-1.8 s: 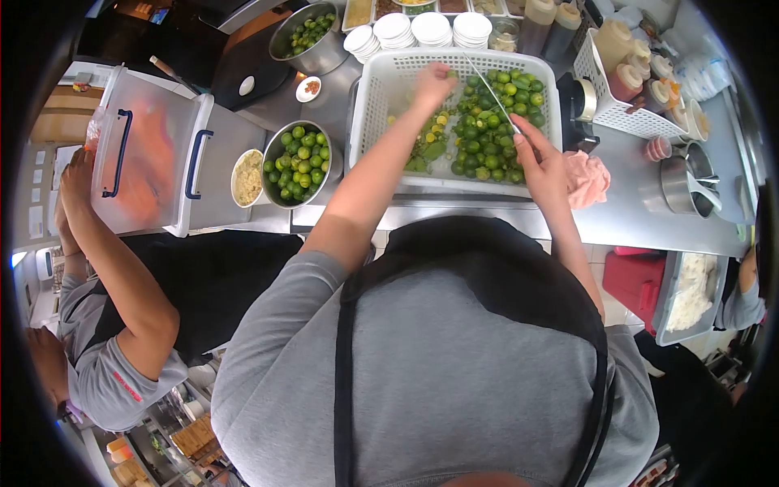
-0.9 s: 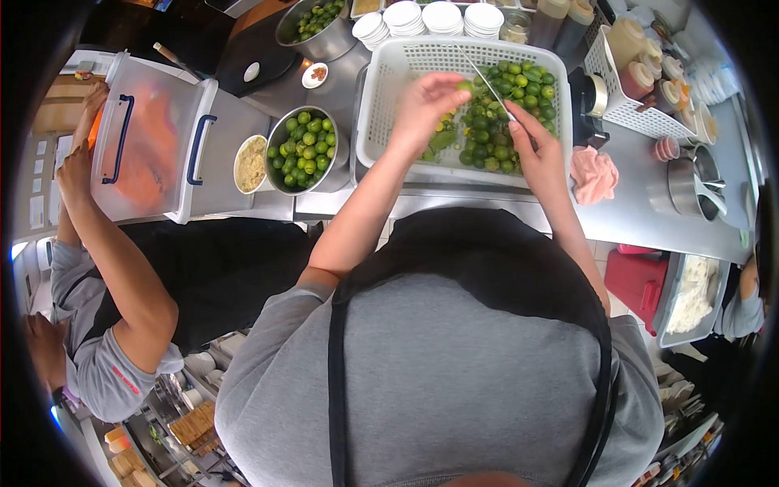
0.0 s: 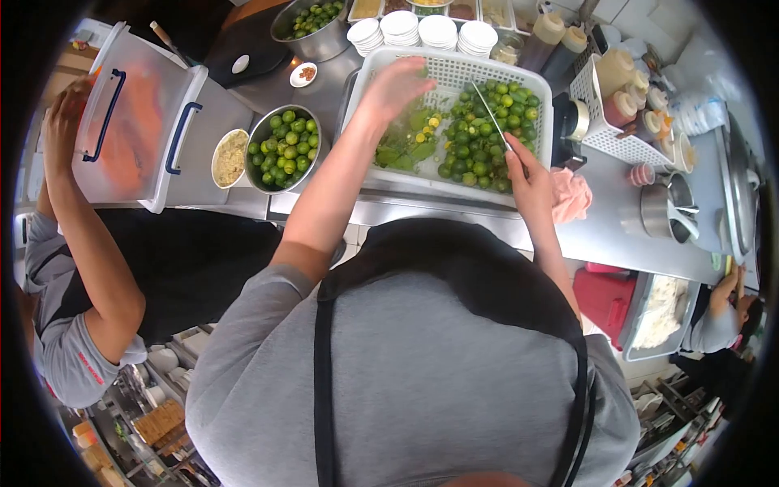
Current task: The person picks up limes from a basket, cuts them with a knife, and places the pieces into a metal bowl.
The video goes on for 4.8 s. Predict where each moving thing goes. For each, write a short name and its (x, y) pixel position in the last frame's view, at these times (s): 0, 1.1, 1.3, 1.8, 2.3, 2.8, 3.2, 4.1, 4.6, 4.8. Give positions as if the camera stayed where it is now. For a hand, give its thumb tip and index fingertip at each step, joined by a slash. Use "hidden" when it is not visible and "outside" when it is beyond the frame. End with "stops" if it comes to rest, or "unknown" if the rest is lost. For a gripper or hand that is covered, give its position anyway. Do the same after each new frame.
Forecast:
kitchen knife: (495, 124) (477, 113) (452, 123) (473, 114) (455, 117) (467, 126) (499, 104) (462, 114) stops
green lime: (428, 91) (403, 88) (392, 95) (399, 90) (406, 94) (311, 88) hidden hidden hidden hidden
green lime: hidden (424, 85) (414, 89) (423, 85) (428, 89) (333, 78) hidden hidden hidden hidden
green lime: hidden hidden hidden hidden hidden hidden hidden (417, 75) (444, 96) (416, 74)
left hand: (423, 65)/(428, 62) (425, 90)/(429, 73) (414, 91)/(415, 76) (424, 93)/(424, 77) (427, 93)/(423, 80) (332, 86)/(329, 73) (398, 103)/(395, 97) (414, 77)/(416, 63) (440, 94)/(440, 84) (415, 76)/(412, 63)
right hand: (507, 152)/(507, 133) (492, 151)/(490, 130) (471, 156)/(467, 137) (486, 146)/(482, 131) (473, 148)/(471, 129) (481, 152)/(479, 130) (509, 137)/(510, 116) (480, 148)/(478, 127) (482, 138)/(480, 117) (478, 144)/(476, 123)

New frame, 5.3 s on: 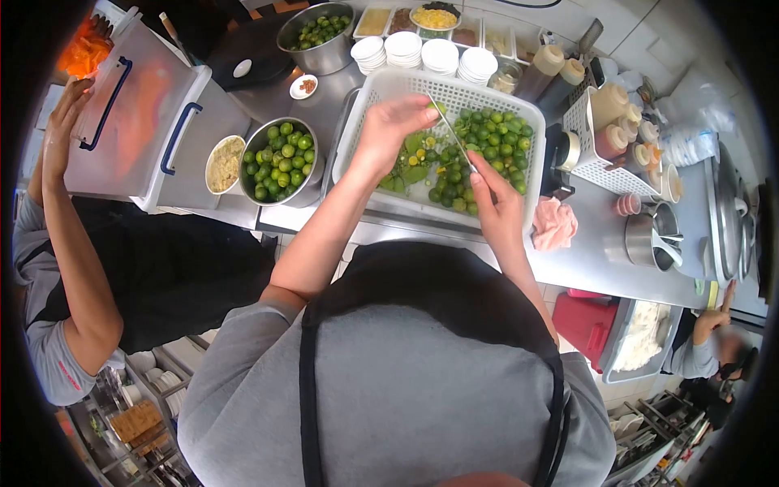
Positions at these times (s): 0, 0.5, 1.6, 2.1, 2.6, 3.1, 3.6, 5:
kitchen knife: (456, 139) (480, 152) (456, 149) (454, 151) (459, 151) (508, 142) (499, 150) (464, 144)
green lime: (432, 111) hidden (402, 126) (402, 121) hidden hidden hidden hidden
left hand: (431, 111)/(430, 100) (431, 124)/(433, 121) (422, 129)/(424, 111) (425, 121)/(425, 106) (427, 119)/(429, 109) (348, 130)/(342, 121) (447, 142)/(443, 133) (429, 128)/(429, 110)
right hand: (476, 172)/(475, 152) (491, 184)/(492, 168) (471, 185)/(468, 169) (471, 185)/(470, 164) (476, 180)/(475, 160) (517, 175)/(519, 155) (508, 185)/(508, 168) (479, 179)/(477, 160)

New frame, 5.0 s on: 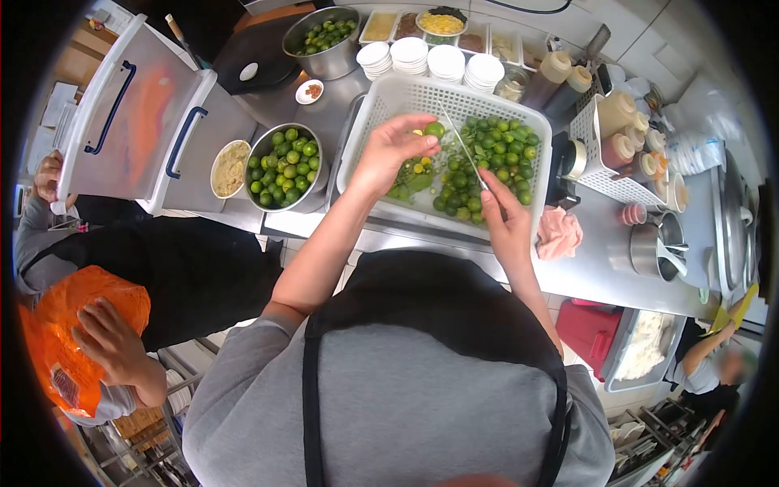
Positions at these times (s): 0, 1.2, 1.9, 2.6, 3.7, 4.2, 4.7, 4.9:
kitchen knife: (469, 156) (521, 158) (472, 155) (470, 158) (502, 155) (471, 170) (469, 166) (486, 156)
left hand: (434, 139)/(435, 121) (355, 141)/(348, 132) (438, 127)/(442, 114) (444, 120)/(440, 107) (438, 167)/(436, 159) (443, 145)/(444, 131) (445, 139)/(442, 125) (464, 168)/(465, 149)
right hand: (483, 192)/(482, 172) (528, 193)/(530, 176) (487, 190)/(484, 172) (489, 197)/(486, 177) (509, 189)/(511, 173) (488, 201)/(487, 182) (486, 200)/(486, 181) (496, 191)/(495, 174)

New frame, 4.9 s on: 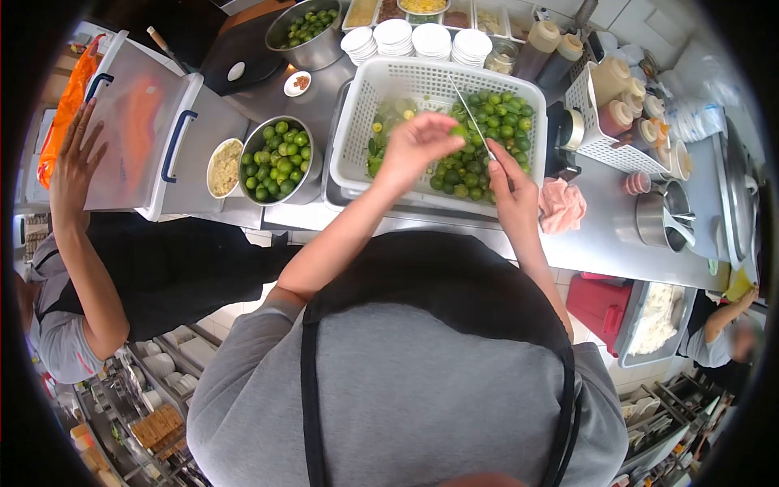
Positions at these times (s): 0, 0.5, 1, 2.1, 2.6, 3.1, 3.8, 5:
kitchen knife: (477, 128) (461, 131) (482, 146) (455, 149) (455, 140) (451, 135) (463, 146) (454, 133)
pink cloth: (561, 206) (561, 206) (561, 206) (561, 206) (561, 206) (561, 206) (561, 206) (585, 238)
green lime: hidden hidden hidden (418, 117) (431, 120) (416, 92) (273, 124) hidden
left hand: (455, 142)/(455, 123) (446, 116)/(441, 102) (279, 116)/(269, 108) (415, 118)/(418, 105) (431, 123)/(432, 110) (416, 96)/(411, 84) (275, 123)/(267, 119) (512, 256)/(519, 246)
right hand: (490, 163)/(488, 146) (483, 161)/(480, 142) (486, 164)/(487, 143) (479, 182)/(475, 162) (479, 174)/(475, 152) (478, 169)/(473, 149) (471, 166)/(468, 140) (587, 249)/(590, 239)

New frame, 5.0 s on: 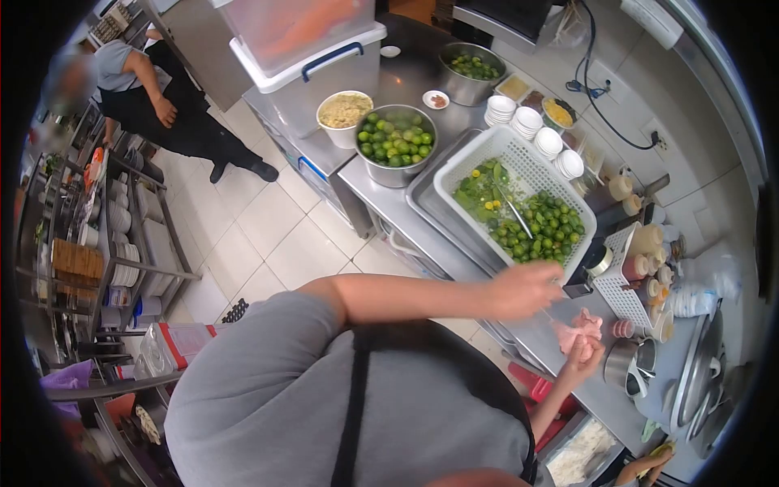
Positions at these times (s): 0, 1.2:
pink cloth: (579, 331) (508, 331)
left hand: (545, 302)/(555, 295) (419, 343)/(418, 336)
right hand: (580, 336)/(584, 332) (496, 328)/(515, 302)

